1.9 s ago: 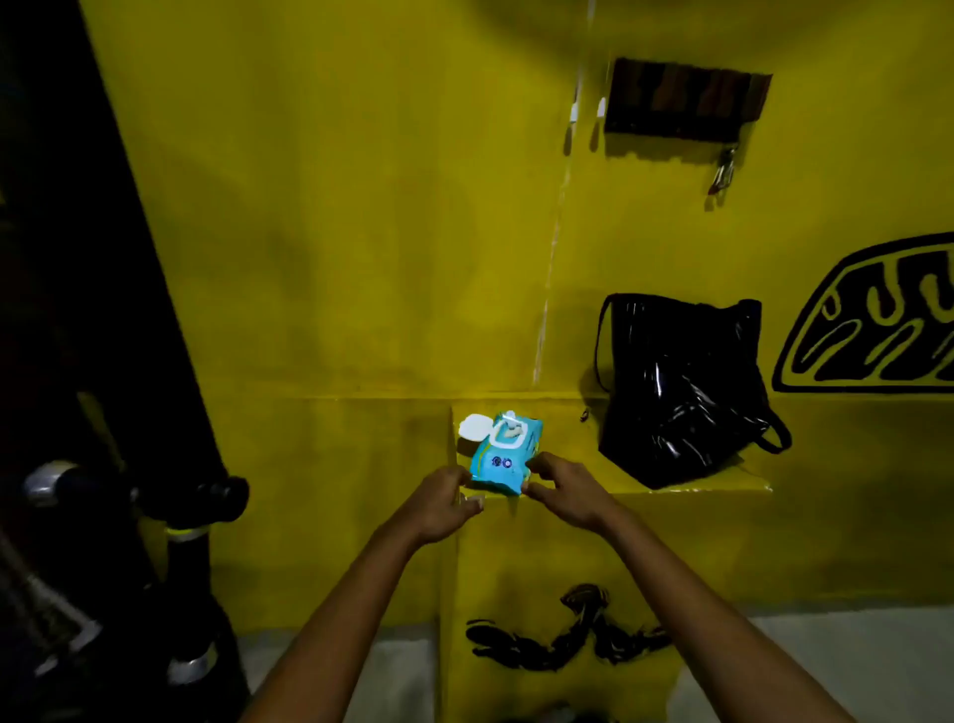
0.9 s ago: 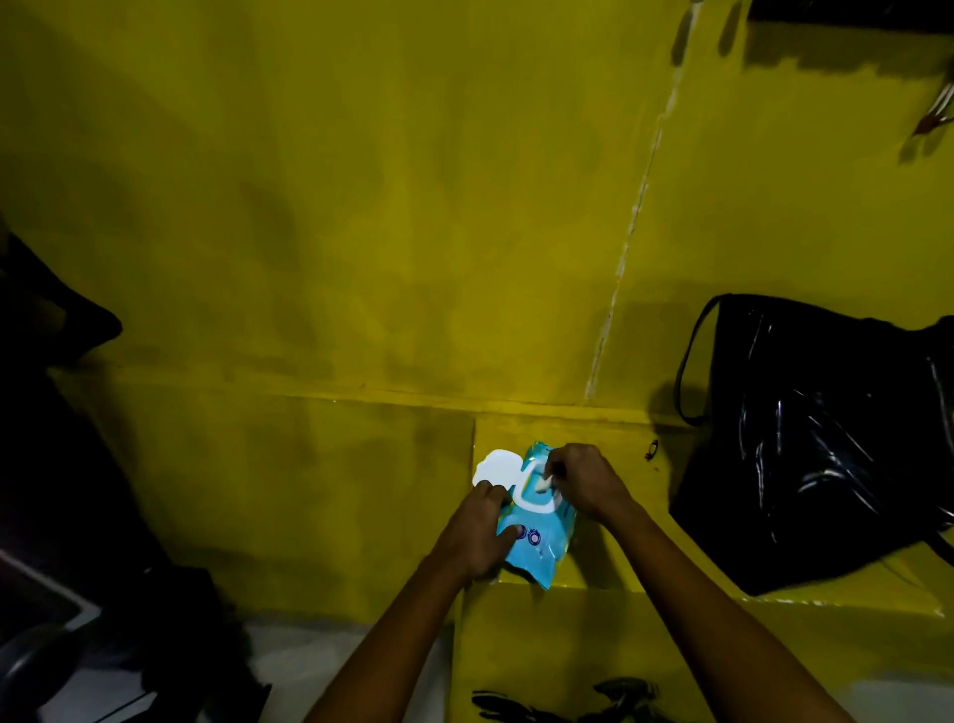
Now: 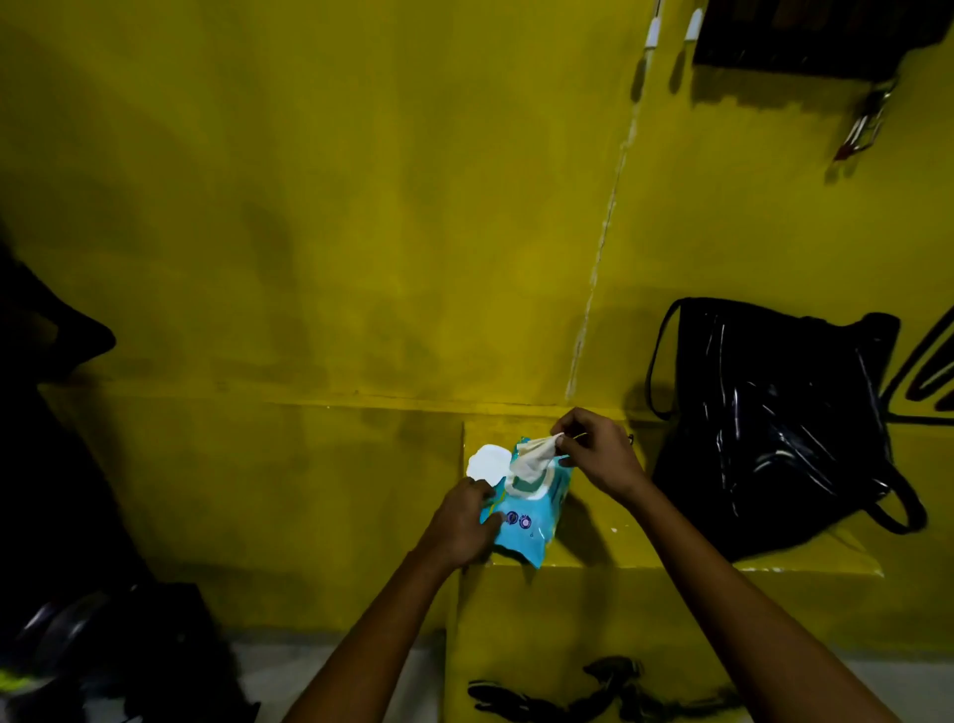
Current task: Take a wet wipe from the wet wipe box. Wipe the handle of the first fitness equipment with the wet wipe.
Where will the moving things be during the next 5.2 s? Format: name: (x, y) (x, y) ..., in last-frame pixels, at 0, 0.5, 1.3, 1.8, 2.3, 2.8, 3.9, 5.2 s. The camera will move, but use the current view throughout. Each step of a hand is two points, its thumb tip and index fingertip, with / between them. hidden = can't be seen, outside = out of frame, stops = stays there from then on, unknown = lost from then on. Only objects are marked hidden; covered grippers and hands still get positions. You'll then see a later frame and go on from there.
white wet wipe: (535, 458) (445, 565) outside outside outside outside outside outside
left hand: (499, 507)/(491, 489) (429, 553)/(432, 531) outside outside outside outside outside outside
right hand: (559, 439)/(554, 439) (471, 534)/(468, 534) outside outside outside outside outside outside

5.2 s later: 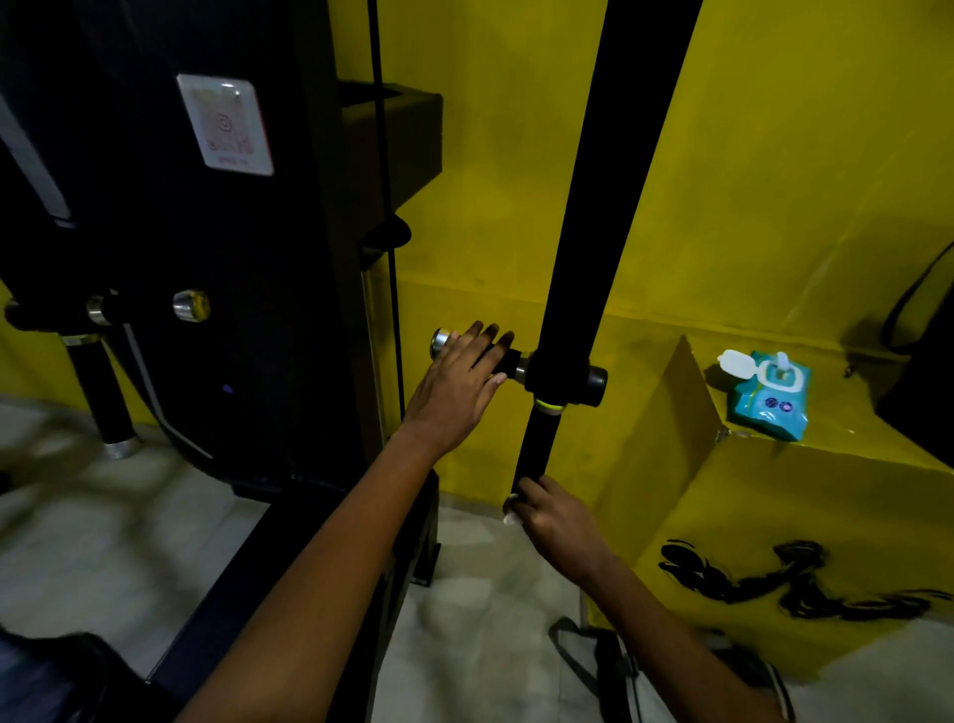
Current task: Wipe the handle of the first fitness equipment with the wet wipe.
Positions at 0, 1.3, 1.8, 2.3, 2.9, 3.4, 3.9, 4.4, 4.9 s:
white wet wipe: (510, 514) (562, 441) (548, 468) (553, 469) (544, 486) (547, 479) (541, 486) (548, 433) hidden
right hand: (523, 533)/(521, 515) (570, 422)/(568, 426) (556, 451)/(556, 460) (556, 455)/(560, 465) (549, 472)/(554, 480) (552, 460)/(555, 471) (548, 470)/(552, 484) (546, 424)/(551, 416) (529, 451)/(543, 447)

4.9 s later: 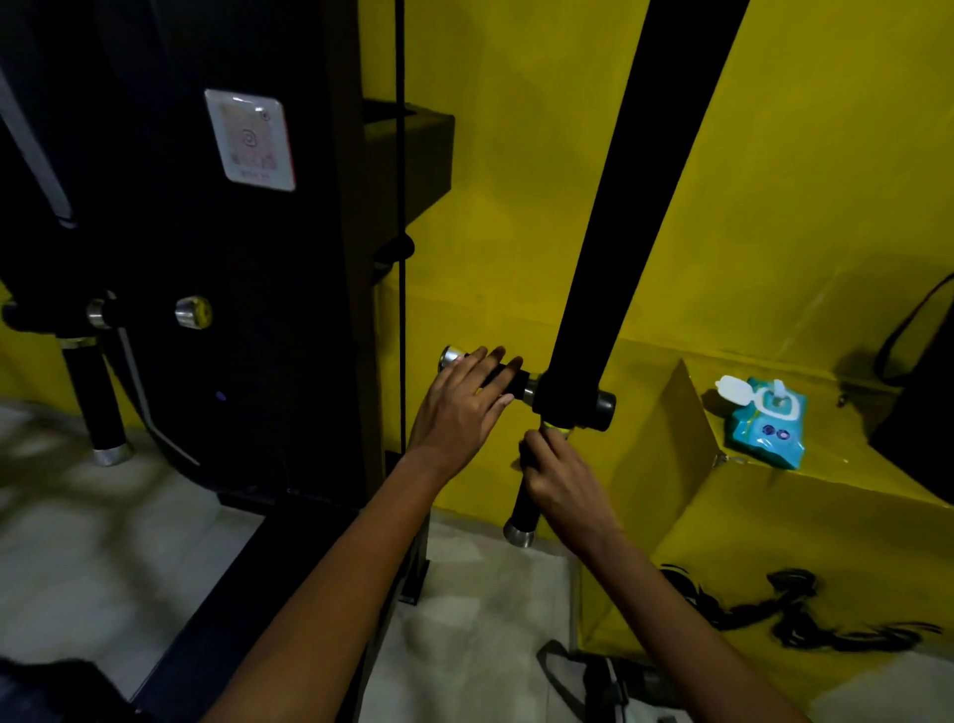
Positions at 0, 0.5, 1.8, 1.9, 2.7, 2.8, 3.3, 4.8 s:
left hand: (504, 394)/(508, 355) (508, 394)/(511, 357) (507, 395)/(511, 358) (507, 395)/(512, 357) (507, 396)/(510, 358) (507, 395)/(511, 358) (504, 405)/(511, 362) (343, 335)/(283, 278)
right hand: (530, 472)/(545, 469) (540, 471)/(549, 468) (537, 530)/(535, 517) (535, 549)/(532, 539) (531, 564)/(532, 565) (530, 545)/(535, 544) (548, 473)/(553, 462) (515, 413)/(508, 390)

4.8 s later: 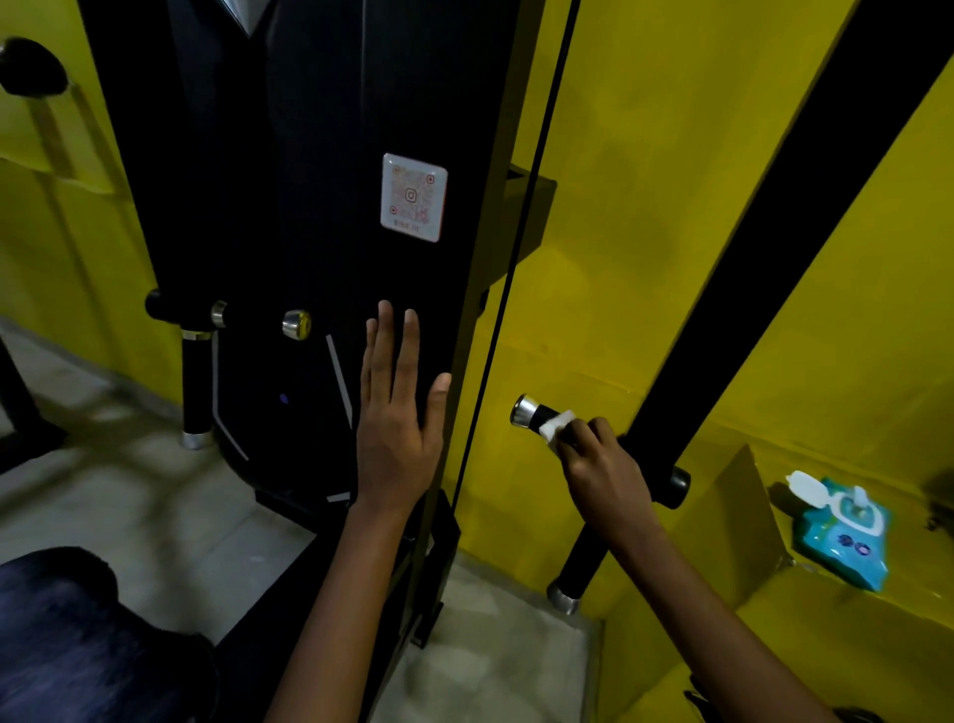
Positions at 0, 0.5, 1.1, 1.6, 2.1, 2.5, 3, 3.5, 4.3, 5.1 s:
white wet wipe: (556, 428) (558, 423) (554, 424) (559, 428) (552, 432) (549, 428) (556, 439) (538, 426) (553, 416) (546, 403)
right hand: (581, 473)/(578, 449) (585, 458)/(580, 437) (591, 461)/(585, 440) (581, 473)/(582, 446) (564, 469)/(575, 463) (555, 446)/(571, 450) (564, 452)/(580, 456) (552, 442)/(562, 443) (589, 427)/(573, 424) (552, 407)/(569, 417)

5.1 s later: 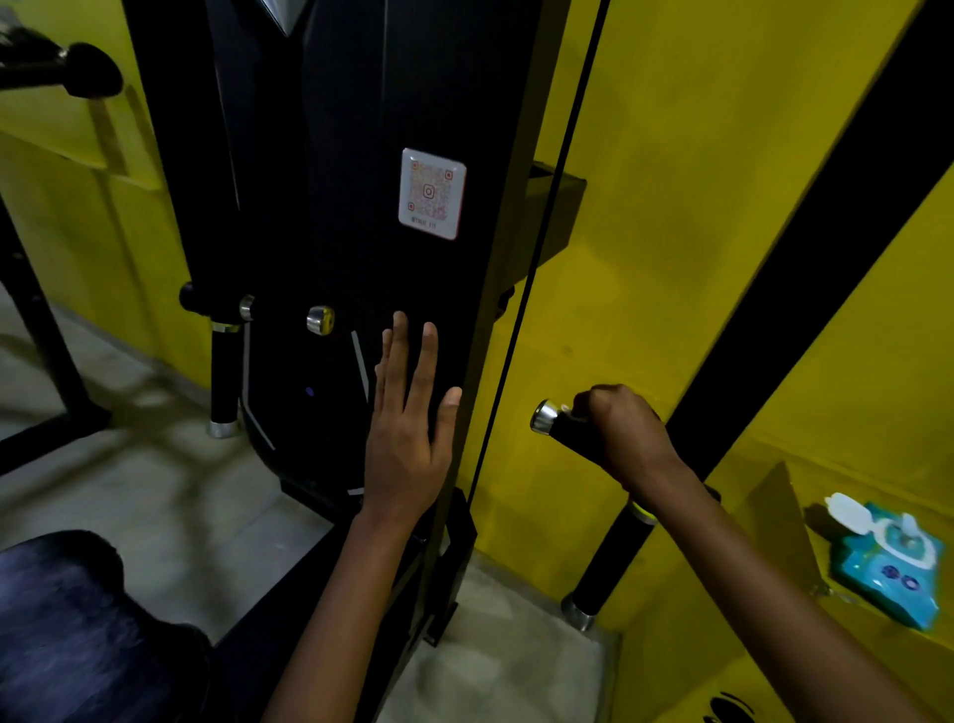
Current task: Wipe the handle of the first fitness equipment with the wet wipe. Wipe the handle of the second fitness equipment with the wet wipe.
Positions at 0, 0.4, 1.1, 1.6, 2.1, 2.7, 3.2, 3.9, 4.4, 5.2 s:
white wet wipe: (565, 408) (569, 412) (577, 421) (594, 694) hidden hidden outside (15, 375) (218, 305) (271, 305)
left hand: (454, 388)/(424, 328) (452, 392)/(422, 334) (448, 454)/(430, 390) outside unknown
right hand: (572, 413)/(589, 425) (583, 425)/(590, 430) (606, 439)/(591, 422) (623, 685)/outside unknown

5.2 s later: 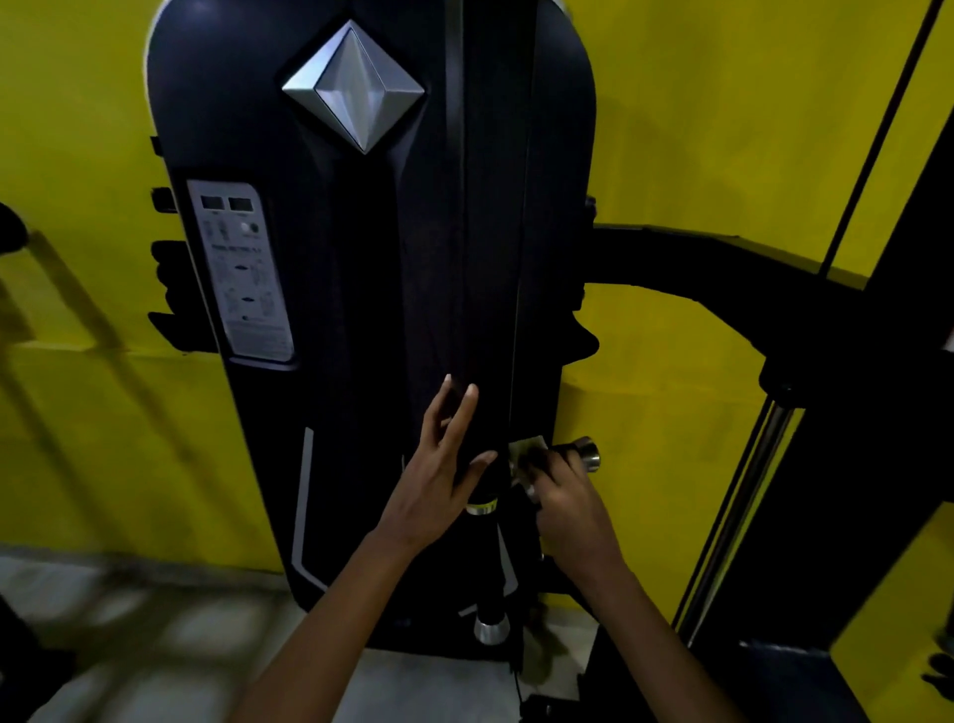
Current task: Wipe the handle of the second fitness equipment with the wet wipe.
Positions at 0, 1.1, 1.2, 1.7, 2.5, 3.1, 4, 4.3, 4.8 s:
white wet wipe: (528, 459) (524, 458) (551, 444) (527, 449) (531, 443) (537, 445) (484, 533) (486, 522) (486, 553)
left hand: (493, 456)/(468, 382) (490, 459)/(470, 387) (492, 460)/(472, 386) (489, 459)/(469, 385) (490, 461)/(473, 388) (492, 460)/(474, 386) (475, 487)/(467, 413) stops
right hand: (545, 497)/(531, 459) (552, 494)/(530, 462) (578, 485)/(555, 450) (556, 463)/(529, 449) (562, 456)/(533, 442) (555, 451)/(540, 453) (487, 558)/(484, 520) (502, 549)/(492, 518) (499, 580)/(489, 543)

